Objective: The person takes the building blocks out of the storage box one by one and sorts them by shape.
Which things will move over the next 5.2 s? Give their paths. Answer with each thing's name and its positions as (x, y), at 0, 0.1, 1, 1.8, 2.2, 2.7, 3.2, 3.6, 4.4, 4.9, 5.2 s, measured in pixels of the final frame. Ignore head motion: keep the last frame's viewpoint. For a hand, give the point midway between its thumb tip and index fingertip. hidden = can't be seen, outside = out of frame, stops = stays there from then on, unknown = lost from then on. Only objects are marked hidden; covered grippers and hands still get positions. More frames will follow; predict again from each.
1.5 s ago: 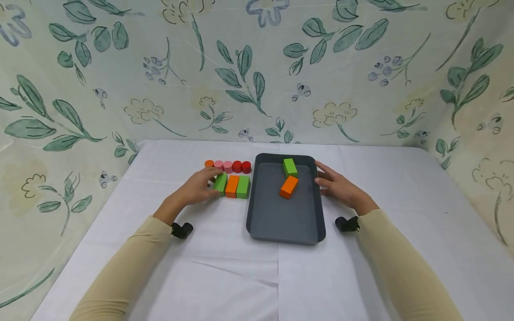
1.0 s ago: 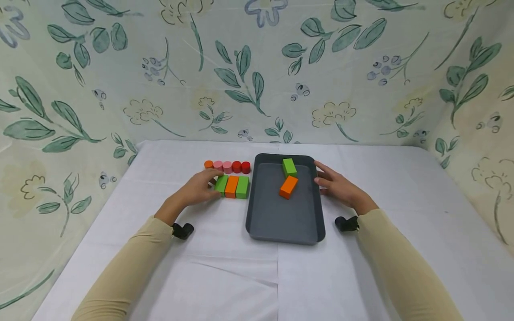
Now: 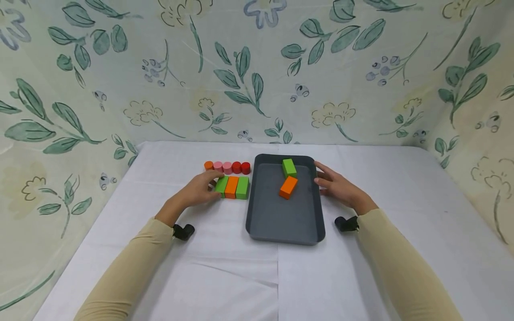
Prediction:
orange rectangular block: (288, 186) (288, 186) (288, 186) (288, 186) (291, 186) (292, 187) (291, 186) (290, 182) (269, 182) (245, 184) (228, 184)
left hand: (226, 185) (226, 185) (265, 177) (301, 180) (297, 187) (296, 188) (296, 188) (298, 183) (276, 184) (251, 186) (235, 186)

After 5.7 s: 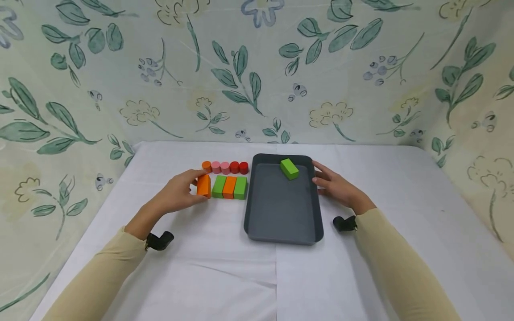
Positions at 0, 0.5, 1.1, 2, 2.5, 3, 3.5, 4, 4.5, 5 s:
left hand: (210, 187) (200, 186) (205, 186) (213, 185) (215, 184) (217, 185) (217, 184) (211, 171) (244, 162) (278, 154)

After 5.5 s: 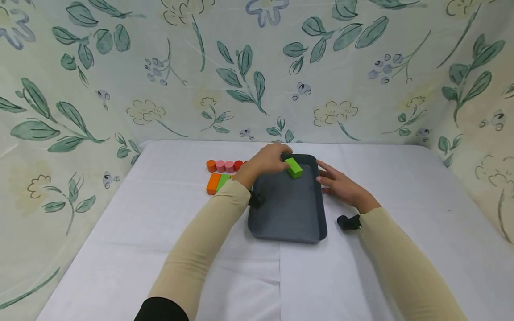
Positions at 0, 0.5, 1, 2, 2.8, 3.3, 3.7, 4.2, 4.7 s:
green rectangular block: (294, 168) (294, 167) (294, 167) (294, 168) (283, 158) (255, 164) (217, 174) (201, 180) (196, 182)
left hand: (295, 159) (297, 166) (298, 166) (297, 167) (288, 158) (260, 165) (224, 174) (205, 180) (200, 180)

